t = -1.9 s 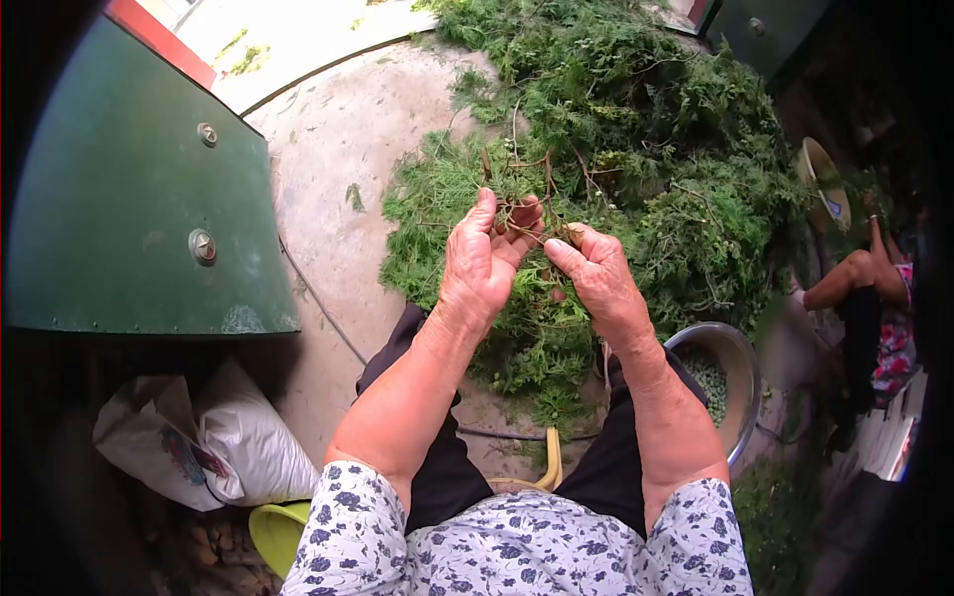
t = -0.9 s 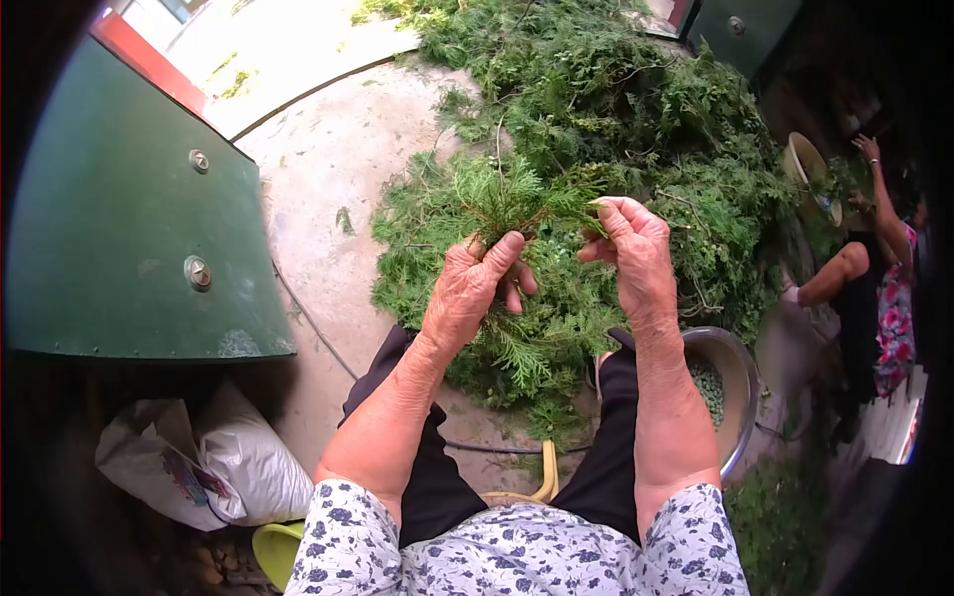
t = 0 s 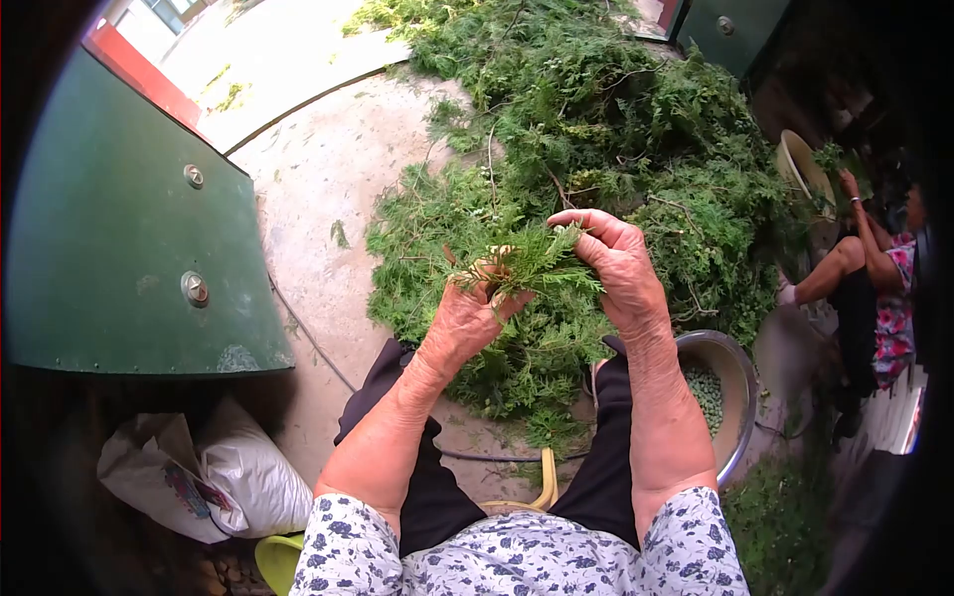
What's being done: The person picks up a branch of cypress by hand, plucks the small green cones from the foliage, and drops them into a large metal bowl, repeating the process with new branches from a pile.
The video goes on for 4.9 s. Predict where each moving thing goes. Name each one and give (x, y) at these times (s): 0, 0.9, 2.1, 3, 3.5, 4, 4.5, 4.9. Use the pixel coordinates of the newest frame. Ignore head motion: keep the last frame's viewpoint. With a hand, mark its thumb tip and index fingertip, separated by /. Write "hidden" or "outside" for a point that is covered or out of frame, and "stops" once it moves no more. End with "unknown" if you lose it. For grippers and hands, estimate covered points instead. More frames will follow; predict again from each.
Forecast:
leafy cypress branch with green cones: (529, 276) (505, 282) (497, 283) (435, 288) (440, 295) (459, 315) (475, 306) (515, 274)
left hand: (522, 285)/(523, 267) (493, 270)/(495, 262) (488, 258)/(488, 251) (385, 232)/(392, 249) (373, 238)/(376, 264) (418, 298)/(445, 281) (365, 279)/(365, 309) (401, 280)/(407, 303)
right hand: (570, 236)/(554, 217) (587, 205)/(580, 205) (553, 235)/(547, 230) (713, 295)/(708, 289) (685, 285)/(674, 278) (462, 275)/(465, 291) (544, 267)/(538, 271) (588, 227)/(575, 229)

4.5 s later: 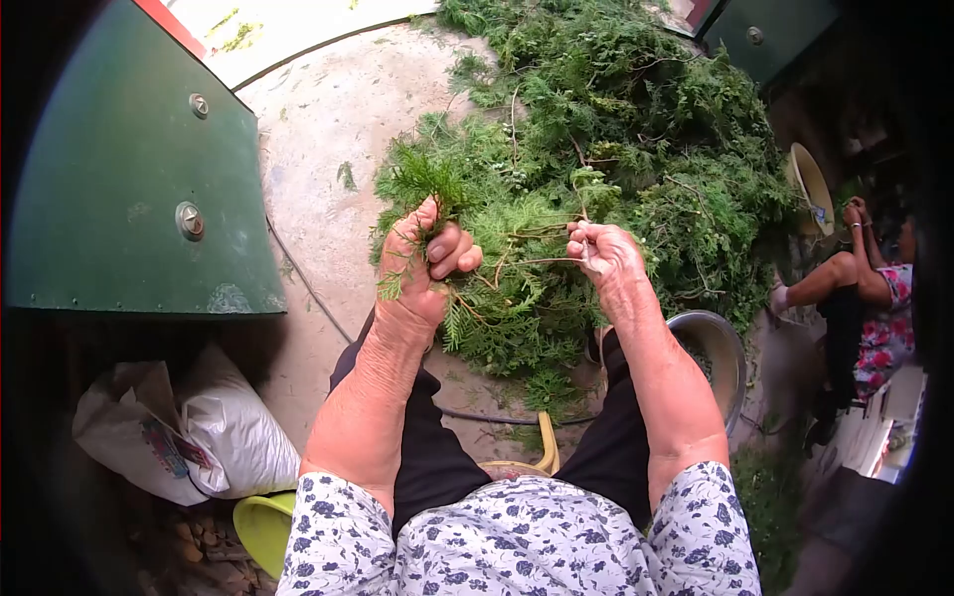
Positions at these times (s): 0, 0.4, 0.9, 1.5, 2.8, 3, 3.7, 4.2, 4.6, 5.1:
leafy cypress branch with green cones: (522, 246) (571, 217) (560, 181) (588, 189) (637, 179) (619, 172) (539, 200) (529, 217) (547, 230) (562, 248)
left hand: (425, 197)/(418, 230) (458, 205)/(460, 232) (428, 180)/(442, 188) (390, 173)/(421, 172) (460, 120)/(428, 92) (531, 174)/(532, 156) (546, 187)/(533, 163) (546, 190)/(547, 184) (557, 201)/(557, 188) (571, 229)/(577, 218)
right hand: (581, 220)/(574, 224) (636, 185)/(623, 186) (623, 186)/(603, 184) (704, 182)/(689, 181) (666, 194)/(650, 195) (643, 195)/(627, 194) (534, 272)/(532, 261) (514, 300)/(509, 294) (591, 207)/(584, 207) (585, 214)/(586, 203)

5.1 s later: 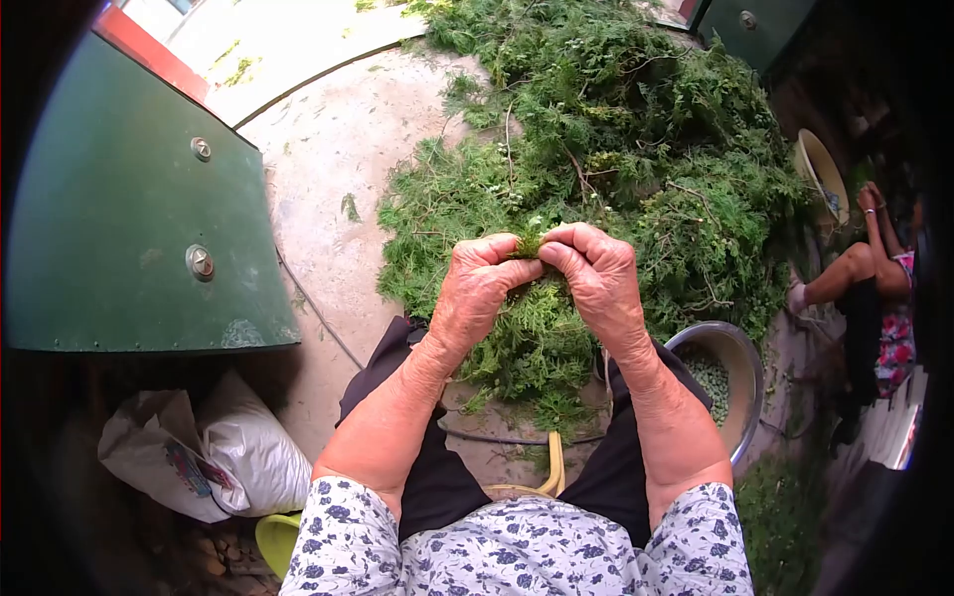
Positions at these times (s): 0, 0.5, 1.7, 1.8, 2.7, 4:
left hand: (538, 266)/(545, 253) (541, 258)/(543, 247) (543, 246)/(546, 244) (545, 247)/(547, 248) (547, 252)/(549, 254) (550, 257)/(543, 240)
right hand: (548, 250)/(550, 238) (582, 225)/(558, 226) (577, 221)/(565, 219) (563, 233)/(552, 228) (588, 219)/(571, 222) (559, 244)/(558, 238)

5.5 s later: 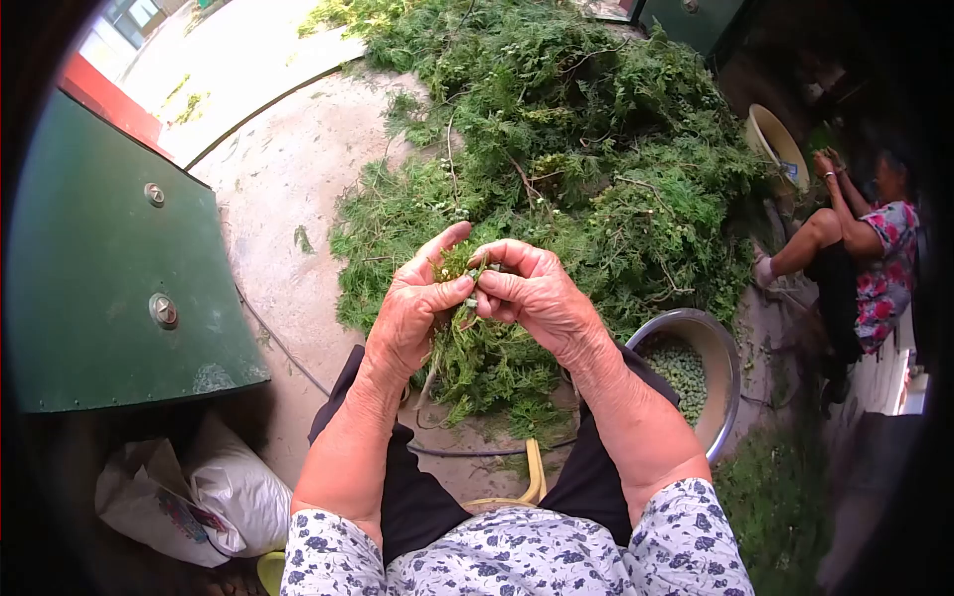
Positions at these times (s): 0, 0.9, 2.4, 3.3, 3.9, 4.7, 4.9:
leafy cypress branch with green cones: (459, 310) (475, 307) (480, 443) (465, 499) (475, 481) stops
left hand: (475, 278)/(466, 229) (490, 272)/(488, 227) (449, 384)/(457, 362) (451, 502)/(447, 444) (459, 452)/(455, 435) (463, 451)/(465, 446) (461, 454)/(465, 449)
right hand: (485, 272)/(470, 260) (498, 273)/(486, 266) (707, 402)/(705, 388) (468, 484)/(464, 476) (489, 454)/(494, 436) (516, 439)/(505, 427) (509, 443)/(502, 431)

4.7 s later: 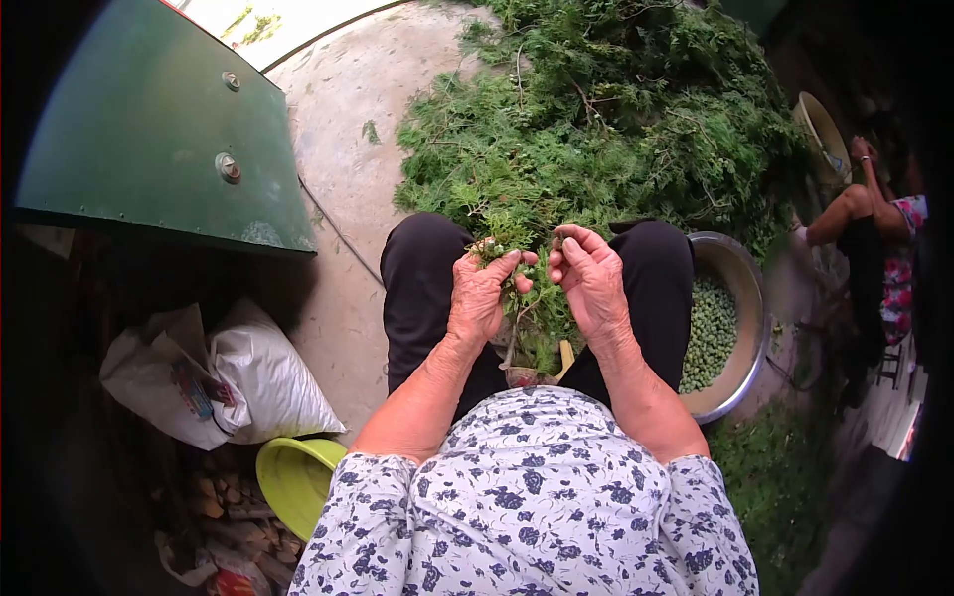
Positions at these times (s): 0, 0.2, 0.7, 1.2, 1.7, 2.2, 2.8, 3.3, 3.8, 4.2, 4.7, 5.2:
leafy cypress branch with green cones: (522, 291) (520, 292) (521, 291) (520, 293) (520, 293) (523, 301) (525, 302) (526, 301) (528, 301) (527, 288) (520, 269) (513, 269)
left hand: (517, 250)/(520, 247) (515, 250)/(519, 249) (527, 258)/(520, 246) (525, 264)/(517, 251) (530, 269)/(525, 258) (535, 283)/(537, 267) (534, 287)/(542, 272) (544, 274)/(543, 275) (540, 283)/(543, 261) (535, 266)/(534, 247) (513, 242)/(512, 220) (506, 235)/(506, 211)
right hand: (569, 242)/(559, 231) (563, 243)/(556, 234) (542, 264)/(546, 247) (535, 276)/(539, 253) (554, 250)/(548, 240) (525, 274)/(520, 258) (532, 277)/(520, 265) (535, 272)/(528, 265) (526, 280)/(525, 268) (562, 250)/(557, 247) (756, 287)/(758, 275) (543, 289)/(543, 294)

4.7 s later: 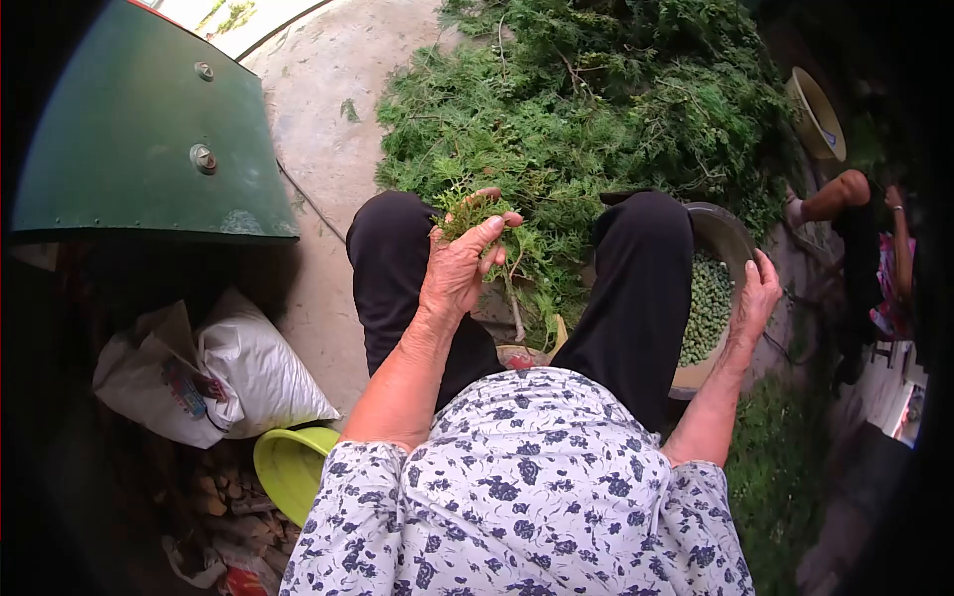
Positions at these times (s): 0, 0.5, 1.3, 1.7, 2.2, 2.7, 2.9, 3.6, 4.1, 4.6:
leafy cypress branch with green cones: (507, 246) (499, 246) (505, 201) (535, 176) (515, 174) (510, 182) (502, 191) (508, 199) (511, 195) (499, 190)
left hand: (498, 217)/(496, 194) (490, 211)/(489, 184) (457, 208)/(454, 189) (449, 225)/(416, 175) (452, 148)/(460, 148) (475, 145)/(481, 143) (475, 154)/(477, 151) (502, 178)/(495, 163) (504, 174)/(499, 169) (507, 182)/(505, 179)
right hand: (754, 261)/(756, 250) (532, 265)/(533, 270) (534, 245)/(528, 231) (553, 223)/(551, 205) (542, 240)/(538, 223) (523, 255)/(517, 239) (524, 254)/(520, 238) (541, 201)/(544, 182) (560, 176)/(548, 192) (546, 174)/(540, 157)

